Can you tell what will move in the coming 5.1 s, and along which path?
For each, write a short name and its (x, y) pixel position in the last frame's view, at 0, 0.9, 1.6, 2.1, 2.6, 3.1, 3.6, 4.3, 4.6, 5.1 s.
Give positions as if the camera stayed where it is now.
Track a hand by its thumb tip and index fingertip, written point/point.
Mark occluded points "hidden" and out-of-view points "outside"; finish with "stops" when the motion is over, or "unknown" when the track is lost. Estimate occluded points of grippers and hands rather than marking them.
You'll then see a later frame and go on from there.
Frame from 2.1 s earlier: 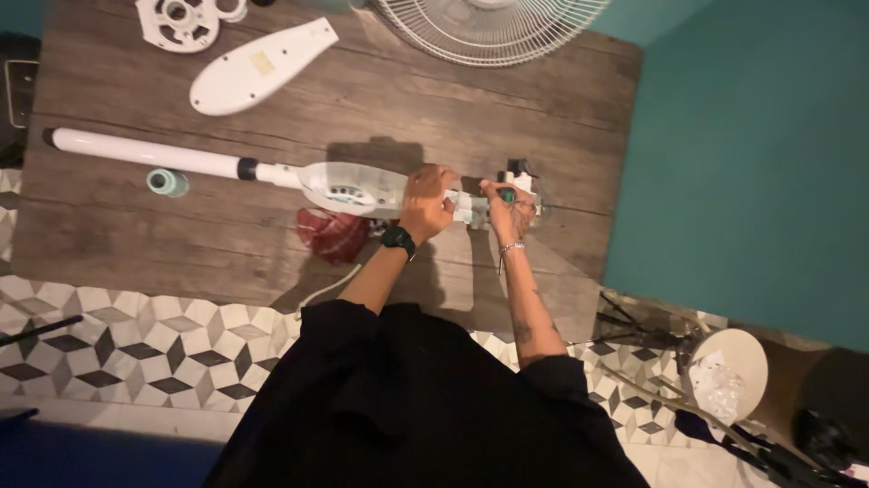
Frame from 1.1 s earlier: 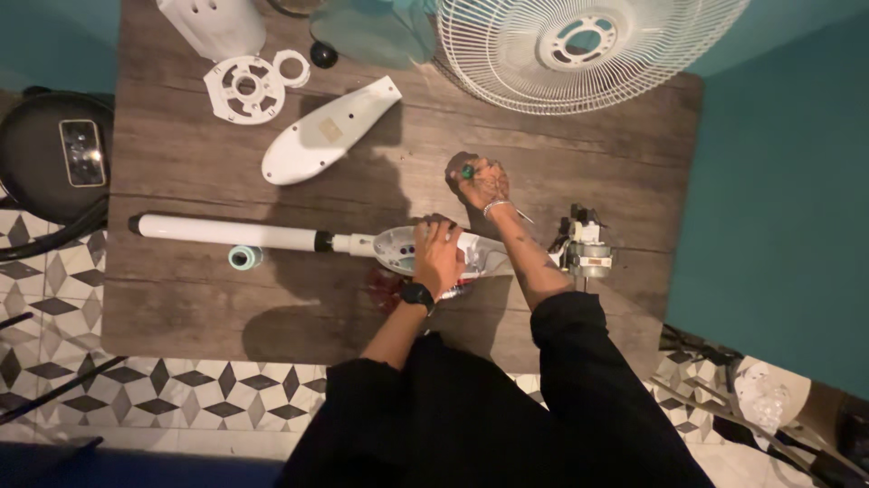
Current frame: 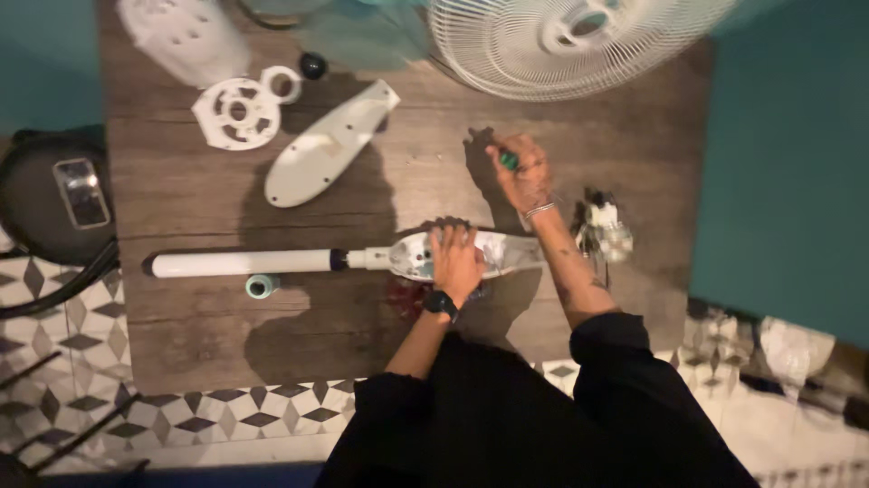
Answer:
green-handled screwdriver: (508, 160) (627, 263) (631, 289) (669, 274) (674, 280) (662, 297) (663, 292) (658, 292) (684, 311) (676, 325)
metal fan motor: (607, 233) (587, 222) (596, 239) (635, 231) (638, 234) (619, 238) (610, 240) (603, 249) (613, 264) (629, 279)
white fan stand with control housing: (401, 258) (468, 328) (464, 296) (445, 295) (459, 302) stops
small black capacitor: hidden (570, 180) (584, 196) (621, 192) (628, 192) (600, 198) (585, 204) (580, 215) (588, 229) (610, 247)
left hand: (480, 258)/(474, 230) (554, 276)/(535, 237) (546, 278)/(562, 253) (532, 278)/(546, 244) (546, 285)/(552, 245) (628, 251)/(616, 240) (631, 263)/(611, 234) (625, 278)/(609, 243) (646, 289)/(628, 248) (672, 308)/(662, 270)
right hand: (491, 152)/(494, 140) (596, 272)/(641, 240) (608, 289)/(643, 263) (651, 279)/(684, 253) (654, 280)/(687, 255) (645, 294)/(680, 270) (635, 294)/(669, 269) (638, 288)/(648, 274) (647, 317)/(677, 282) (641, 326)/(678, 295)

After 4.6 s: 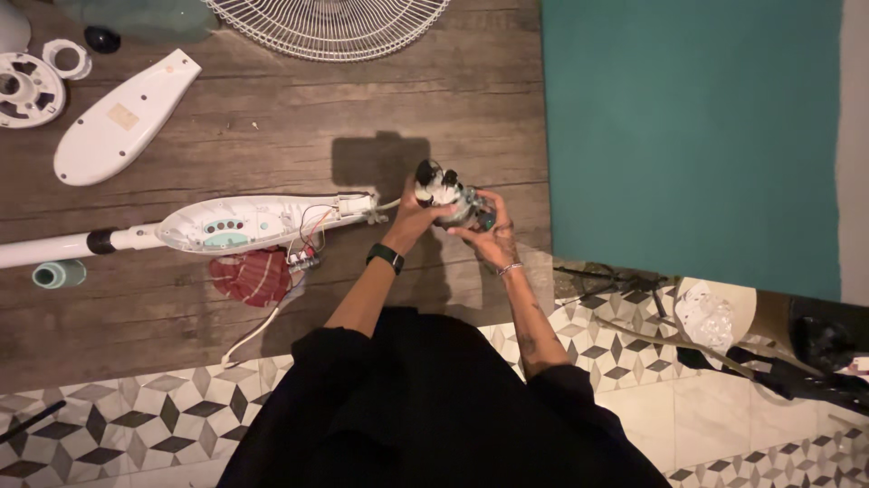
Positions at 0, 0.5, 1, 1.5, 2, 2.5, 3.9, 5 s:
green-handled screwdriver: (486, 220) (487, 236) (482, 238) (562, 250) (561, 244) (532, 235) (519, 230) (499, 208)
metal fan motor: (447, 198) (463, 211) (468, 217) (461, 216) (456, 226) (456, 224) stops
small black capacitor: (426, 172) (450, 187) (467, 196) (465, 199) (453, 211) (453, 211) hidden (450, 206)
left hand: (452, 208)/(433, 172) (466, 217)/(445, 179) (472, 228)/(462, 190) (471, 228)/(458, 189) (457, 239)/(460, 194) (454, 236)/(460, 199) (449, 212)/(454, 205) (450, 202)/(451, 192)
right hand: (451, 232)/(476, 194) (453, 244)/(483, 207) (452, 254)/(481, 212) (552, 241)/(566, 228) (592, 238)/(601, 232) (550, 226)/(563, 220) (516, 220)/(536, 210) (490, 201)/(519, 187)

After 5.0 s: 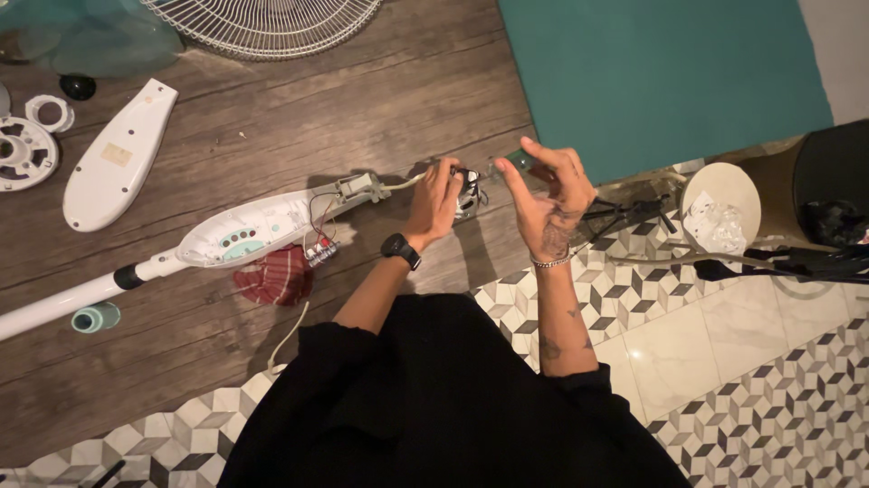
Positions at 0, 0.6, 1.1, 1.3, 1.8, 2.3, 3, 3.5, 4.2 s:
green-handled screwdriver: (509, 165) (513, 160) (512, 158) (509, 160) (512, 156) (505, 155) (512, 146) (517, 146) (520, 148)
left hand: (458, 176)/(457, 166) (476, 201)/(462, 168) (471, 197)/(459, 170) stops
right hand: (498, 160)/(525, 139) (499, 156)/(530, 133) (495, 158)/(523, 134) (496, 165)/(507, 136) (496, 154)/(516, 122) (491, 152)/(512, 123) (508, 155)/(530, 113) (512, 149)/(537, 106) (502, 153)/(530, 122)

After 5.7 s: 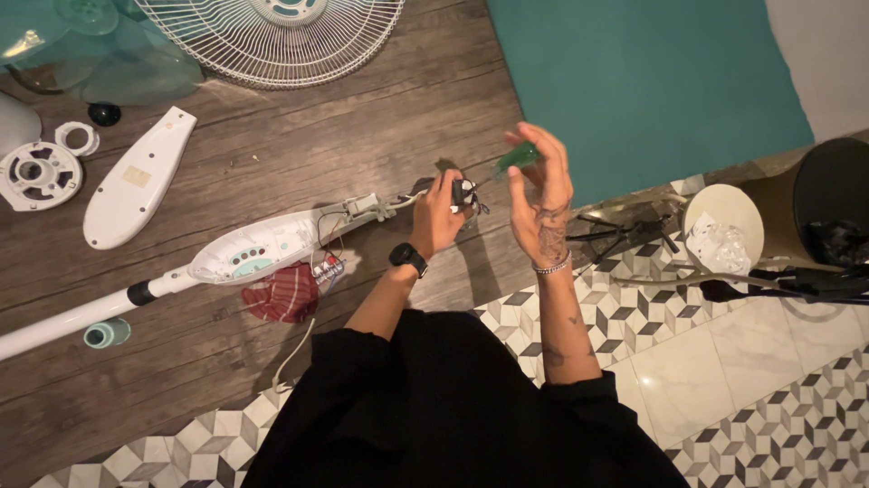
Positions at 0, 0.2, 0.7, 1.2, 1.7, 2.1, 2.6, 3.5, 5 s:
green-handled screwdriver: (513, 159) (512, 164) (518, 158) (517, 162) (517, 157) (556, 153) (490, 204) (478, 212) (523, 183)
small black capacitor: (458, 192) (459, 194) (459, 191) (460, 193) (458, 191) (458, 190) (458, 189) (459, 190) (506, 160)
right hand: (511, 168)/(524, 129) (506, 161)/(525, 130) (518, 162)/(547, 123) (519, 160)/(533, 125) (513, 157)/(529, 124) (560, 155)/(570, 121) (450, 206)/(474, 182) (456, 201)/(467, 188) (505, 172)/(515, 161)

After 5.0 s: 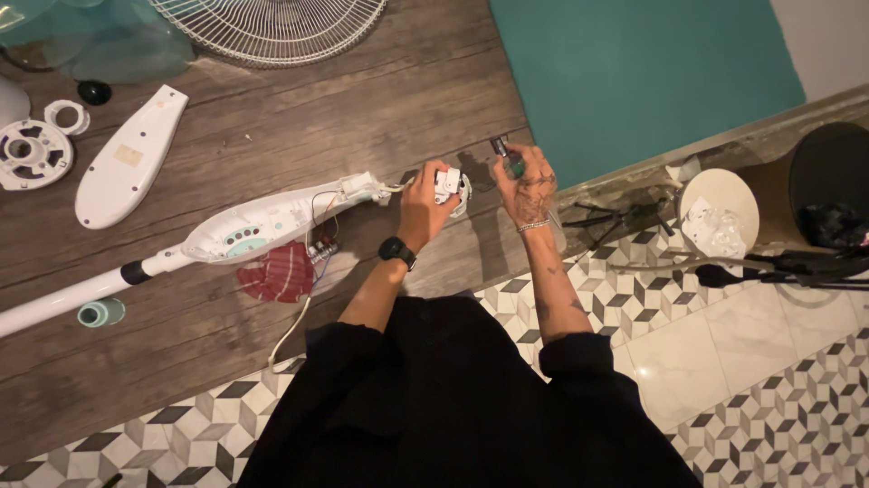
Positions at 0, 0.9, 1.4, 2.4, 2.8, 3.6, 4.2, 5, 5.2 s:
green-handled screwdriver: (516, 168) (493, 167) (487, 170) (520, 212) (504, 209) (541, 188) (536, 184) (559, 199) (547, 196)
metal fan motor: (451, 191) (457, 180) (456, 180) (460, 190) (456, 189) (434, 185) (435, 192) (460, 195) (463, 195)
small black capacitor: (498, 145) (486, 155) (482, 154) (494, 163) (494, 163) (487, 191) (482, 200) (498, 196) (493, 180)
left hand: (459, 193)/(446, 169) (464, 184)/(447, 158) (464, 185)/(446, 159) (469, 212)/(458, 174) (461, 212)/(457, 169) (438, 201)/(438, 162) (444, 215)/(437, 170) (451, 203)/(449, 176) (443, 208)/(449, 177)
right hand: (498, 157)/(508, 145) (481, 168)/(493, 148) (474, 170)/(481, 155) (504, 202)/(510, 198) (489, 204)/(493, 186) (550, 176)/(556, 164) (553, 173)/(560, 165) (574, 187)/(579, 180) (544, 186)/(548, 179)

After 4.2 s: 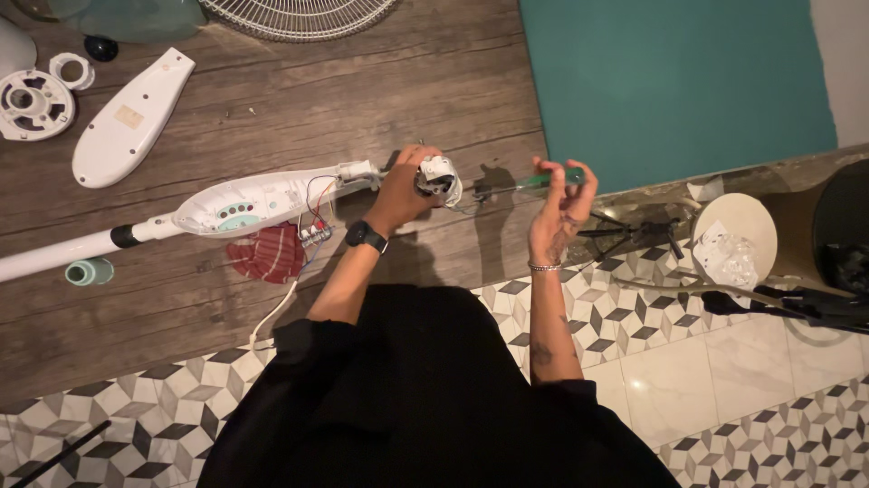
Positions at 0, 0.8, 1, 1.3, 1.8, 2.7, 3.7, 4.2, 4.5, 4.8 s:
green-handled screwdriver: (540, 180) (563, 198) (551, 194) (496, 192) (487, 191) (524, 178) (544, 182) (543, 181) (545, 180) (539, 169)
metal fan motor: (437, 179) (464, 185) (466, 185) (467, 185) (463, 185) (468, 181) stops
small black capacitor: (482, 191) (498, 189) (495, 172) stops
left hand: (445, 204)/(441, 157) (453, 193)/(454, 165) (445, 197)/(454, 166) (442, 192)/(455, 167) (449, 216)/(455, 170) (470, 180)/(480, 156) stops
right hand: (560, 170)/(567, 162) (580, 187)/(586, 181) (549, 184)/(554, 177) (465, 203)/(491, 172) (464, 199)/(484, 157) (504, 182)/(526, 147) (560, 175)/(569, 170) (557, 172)/(567, 165) (557, 173)/(567, 166) (530, 161)/(548, 147)

